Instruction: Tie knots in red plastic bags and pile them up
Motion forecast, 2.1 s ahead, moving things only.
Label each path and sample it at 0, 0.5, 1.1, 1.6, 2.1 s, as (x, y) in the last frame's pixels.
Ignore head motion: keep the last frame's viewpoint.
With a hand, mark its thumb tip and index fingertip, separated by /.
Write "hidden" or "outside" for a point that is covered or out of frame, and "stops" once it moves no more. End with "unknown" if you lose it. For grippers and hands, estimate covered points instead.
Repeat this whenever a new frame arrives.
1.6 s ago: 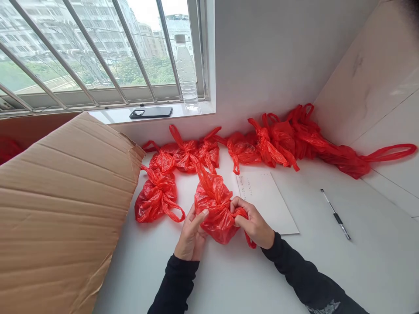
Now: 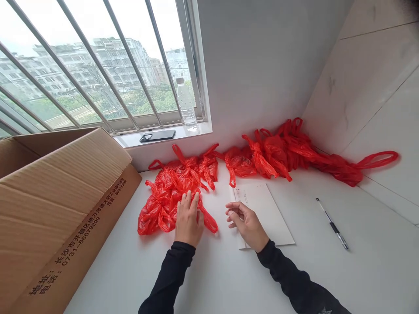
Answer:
knotted red plastic bag: (187, 202) (185, 211) stops
knotted red plastic bag: (240, 162) (235, 161) (215, 227) (226, 235) (226, 234)
left hand: (198, 212)/(198, 195) (216, 224)/(221, 216) (212, 217)/(216, 214) (224, 227)/(223, 228) (223, 223)/(223, 223)
right hand: (232, 211)/(228, 208) (240, 172)/(237, 169) (233, 215)/(229, 214) (236, 207)/(233, 206) (235, 210)/(232, 208)

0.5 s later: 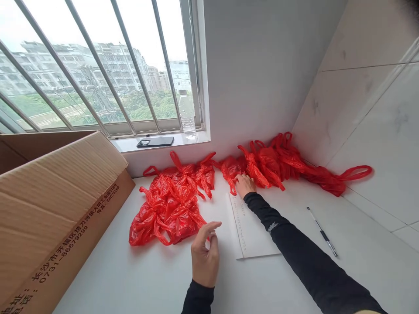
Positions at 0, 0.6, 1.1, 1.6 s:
knotted red plastic bag: (233, 169) (216, 235) (227, 243) (227, 242)
left hand: (216, 232)/(220, 224) (211, 225)/(215, 222) (223, 236)/(222, 237) (222, 231)/(222, 231)
right hand: (237, 181)/(234, 178) (233, 223)/(228, 222) (236, 214)/(232, 214) (235, 218)/(232, 215)

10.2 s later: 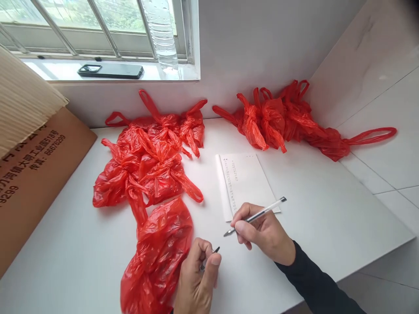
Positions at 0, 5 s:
black and clear pen: (255, 216) (301, 172)
right hand: (236, 221)/(237, 226) (217, 152)/(218, 150)

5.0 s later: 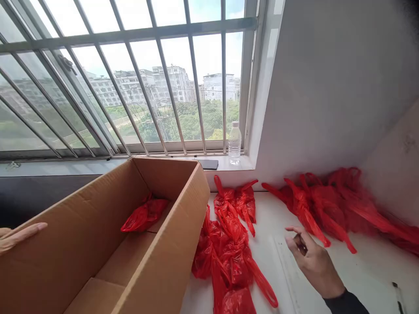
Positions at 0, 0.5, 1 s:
knotted red plastic bag: (245, 202) (243, 205) (190, 173)
large cardboard box: hidden (109, 279) (111, 289)
right hand: (289, 237)/(286, 232) (222, 201)/(227, 201) (184, 158)/(187, 164)

